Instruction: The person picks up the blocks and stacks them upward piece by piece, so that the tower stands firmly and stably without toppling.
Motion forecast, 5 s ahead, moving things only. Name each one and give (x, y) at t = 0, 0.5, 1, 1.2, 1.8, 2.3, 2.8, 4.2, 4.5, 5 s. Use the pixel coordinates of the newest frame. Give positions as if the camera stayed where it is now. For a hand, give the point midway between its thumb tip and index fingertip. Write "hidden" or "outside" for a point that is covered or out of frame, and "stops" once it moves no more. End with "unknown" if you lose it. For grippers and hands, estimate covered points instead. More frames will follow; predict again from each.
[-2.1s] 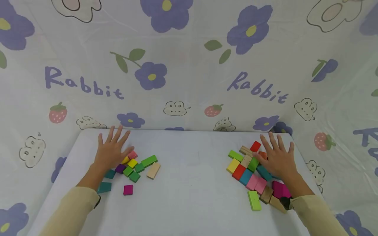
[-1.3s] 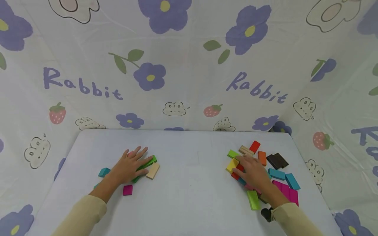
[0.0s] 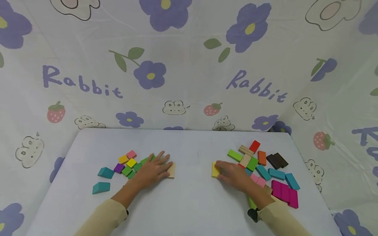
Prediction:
plain light wooden block: (171, 170) (185, 171) (190, 172) stops
yellow rectangular block: (216, 169) (202, 171) (197, 172) stops
green rectangular block: (148, 159) (148, 159) (148, 159) (148, 159) (148, 159) (150, 160) (152, 161) (179, 170) stops
red rectangular block: (237, 172) (237, 172) (237, 172) (237, 172) (237, 172) (238, 172) (236, 173) (206, 173) stops
left hand: (176, 163) (188, 164) (193, 165) (193, 165) (162, 150) (154, 155) (157, 158) (186, 167) stops
right hand: (217, 166) (205, 168) (200, 168) (200, 167) (232, 165) (238, 167) (236, 167) (208, 168) stops

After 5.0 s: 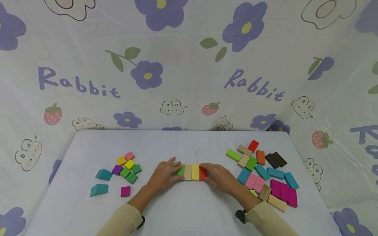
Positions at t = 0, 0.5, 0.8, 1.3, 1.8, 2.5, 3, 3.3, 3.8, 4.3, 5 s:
lime green block: (233, 155) (233, 155) (232, 155) (227, 155) (211, 157) (195, 159) (187, 161) stops
right hand: (204, 167) (226, 154) (235, 154) (230, 153) (218, 155) (203, 156) (197, 158) (195, 159) (210, 153) (240, 153) (240, 154)

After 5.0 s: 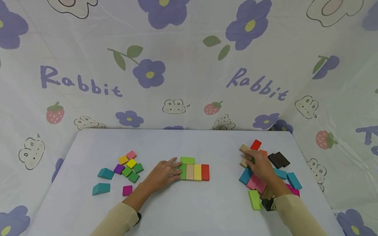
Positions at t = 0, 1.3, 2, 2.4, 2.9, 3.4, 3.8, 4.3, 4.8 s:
speckled wooden block: (244, 163) (215, 159) (202, 161) stops
blue rectangular block: (246, 176) (246, 176) (246, 176) (246, 176) (246, 176) (243, 175) (231, 176) (222, 182) (211, 186)
right hand: (242, 154) (220, 153) (208, 154) (206, 154) (235, 159) (242, 166) (233, 167) (224, 173) (215, 177)

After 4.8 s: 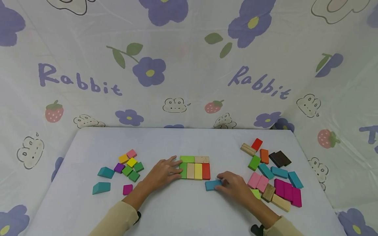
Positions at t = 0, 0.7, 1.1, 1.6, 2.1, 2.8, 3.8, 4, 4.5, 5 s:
blue rectangular block: (213, 186) (198, 185) (189, 183) stops
pink rectangular block: (254, 180) (254, 180) (254, 180) (254, 180) (254, 180) (252, 181) (219, 184) (213, 186) (204, 185) (203, 184)
right hand: (216, 177) (204, 182) (197, 181) (193, 180) (220, 170) (249, 170) (223, 178) (218, 180) (210, 181) (209, 180)

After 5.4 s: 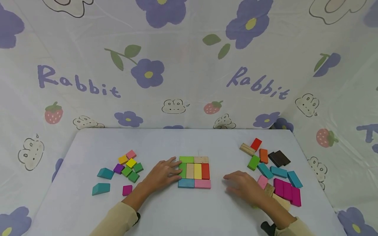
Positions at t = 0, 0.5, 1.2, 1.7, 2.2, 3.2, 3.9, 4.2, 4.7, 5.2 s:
pale lime green block: (256, 198) (256, 199) (240, 189) (231, 184) (231, 184) (197, 173) (193, 170) (190, 170) stops
right hand: (225, 178) (249, 186) (236, 177) (232, 174) (231, 177) (202, 167) (194, 164) stops

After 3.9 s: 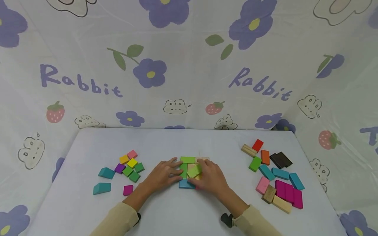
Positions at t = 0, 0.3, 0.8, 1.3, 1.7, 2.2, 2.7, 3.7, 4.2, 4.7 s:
pink rectangular block: (263, 185) (263, 185) (263, 185) (263, 185) (263, 185) (263, 185) (260, 184) (230, 175) (211, 172) (205, 171)
right hand: (195, 165) (194, 163) (192, 164) (193, 165) (225, 166) (256, 175) (255, 177) (229, 168) (212, 166) (205, 165)

